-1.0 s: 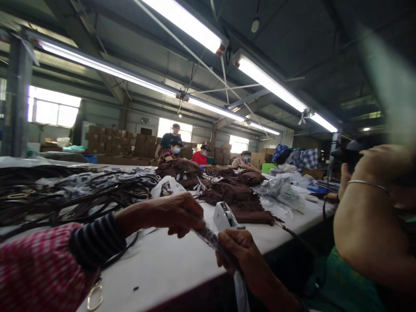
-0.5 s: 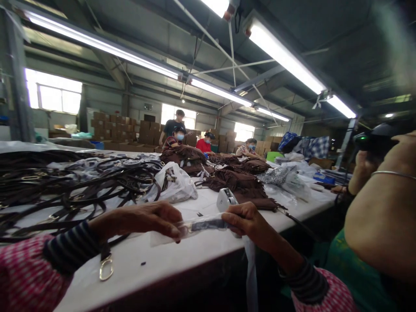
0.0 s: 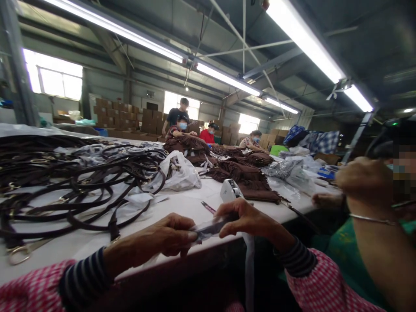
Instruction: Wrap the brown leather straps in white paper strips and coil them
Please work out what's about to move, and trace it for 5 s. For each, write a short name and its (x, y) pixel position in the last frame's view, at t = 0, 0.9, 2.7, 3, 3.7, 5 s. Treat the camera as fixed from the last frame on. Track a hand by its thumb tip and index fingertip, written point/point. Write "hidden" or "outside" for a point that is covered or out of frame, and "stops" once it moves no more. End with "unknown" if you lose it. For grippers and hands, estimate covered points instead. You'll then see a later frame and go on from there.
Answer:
paper-wrapped brown leather strap: (211, 229) (188, 219) (189, 225) (195, 223) (186, 225) (185, 202)
left hand: (200, 237)/(189, 249) (197, 191)/(204, 193) (198, 234)/(194, 237) (195, 217)/(195, 245) (192, 238)/(191, 237) (192, 225)/(182, 217)
right hand: (218, 237)/(215, 226) (187, 223)/(183, 234) unknown

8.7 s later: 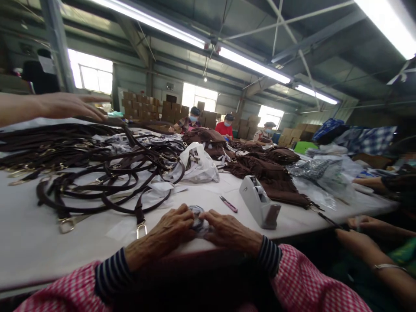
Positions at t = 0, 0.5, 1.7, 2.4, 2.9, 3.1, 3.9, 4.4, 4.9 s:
paper-wrapped brown leather strap: (197, 220) (195, 218) (203, 218) (184, 190) (187, 199) (187, 199) (186, 200) (196, 199) (194, 210)
short paper band: hidden hidden hidden (216, 187) (201, 210) (202, 211) (199, 207) (193, 194) (195, 203)
left hand: (194, 232)/(196, 233) (189, 228)/(197, 229) (200, 226)/(201, 221) (188, 190)/(181, 199) (187, 190)/(190, 193) (187, 190)/(190, 192) (190, 192)/(187, 201) (197, 204)/(191, 209) (193, 217)/(192, 217)
right hand: (206, 234)/(199, 223) (203, 224)/(197, 217) (180, 188)/(179, 192) (219, 201)/(228, 212) (202, 215)/(206, 225) (203, 214)/(208, 226) (201, 198)/(200, 204) (203, 210)/(198, 214) (199, 213)/(197, 217)

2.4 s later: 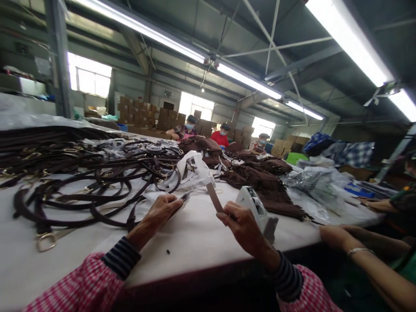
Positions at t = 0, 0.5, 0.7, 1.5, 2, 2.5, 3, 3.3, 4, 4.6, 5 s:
paper-wrapped brown leather strap: (181, 201) (184, 211) (185, 211) (183, 212) (193, 211) (191, 222) (193, 226) (192, 225) (193, 221) (189, 218) (182, 213)
short paper band: (214, 198) (199, 223) (200, 223) (196, 219) (190, 205) (192, 215) (195, 221) (193, 223) hidden hidden (183, 211)
left hand: (185, 201)/(177, 210) (185, 201)/(187, 204) (185, 201)/(187, 203) (188, 203)/(184, 212) (194, 216)/(187, 221) (190, 230)/(189, 230) (193, 229)/(192, 222) (191, 229)/(190, 221) (196, 231)/(196, 233) (193, 227)/(189, 230) (184, 209)/(181, 215)
right hand: (218, 213)/(227, 225) (199, 229)/(204, 240) (201, 227)/(206, 240) (199, 210)/(198, 216) (201, 223)/(196, 227) (197, 226)/(194, 231) (196, 226)/(195, 223) (195, 227)/(195, 227) (199, 223)/(197, 227) (199, 226)/(194, 227) (193, 225)/(187, 205)

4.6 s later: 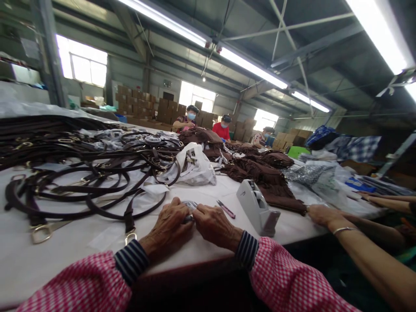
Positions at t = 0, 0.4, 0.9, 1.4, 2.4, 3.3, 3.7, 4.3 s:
paper-wrapped brown leather strap: (189, 211) (181, 206) (184, 200) (189, 205) (187, 199) (189, 201) (188, 196) (186, 199)
short paper band: hidden (182, 204) (185, 200) (190, 205) (188, 200) (190, 200) (186, 195) (186, 197)
left hand: (193, 219)/(189, 223) (183, 202)/(180, 208) (186, 201)/(182, 205) (187, 206)/(185, 206) (186, 199)/(184, 201) (189, 204)/(187, 208) (187, 197)/(184, 206) (186, 197)/(181, 205)
right hand: (199, 219)/(194, 220) (193, 218)/(187, 198) (222, 213)/(218, 192) (275, 207)/(275, 213) (278, 221)/(284, 231) (191, 201)/(197, 209) (187, 196)/(192, 203) (188, 204)/(194, 207)

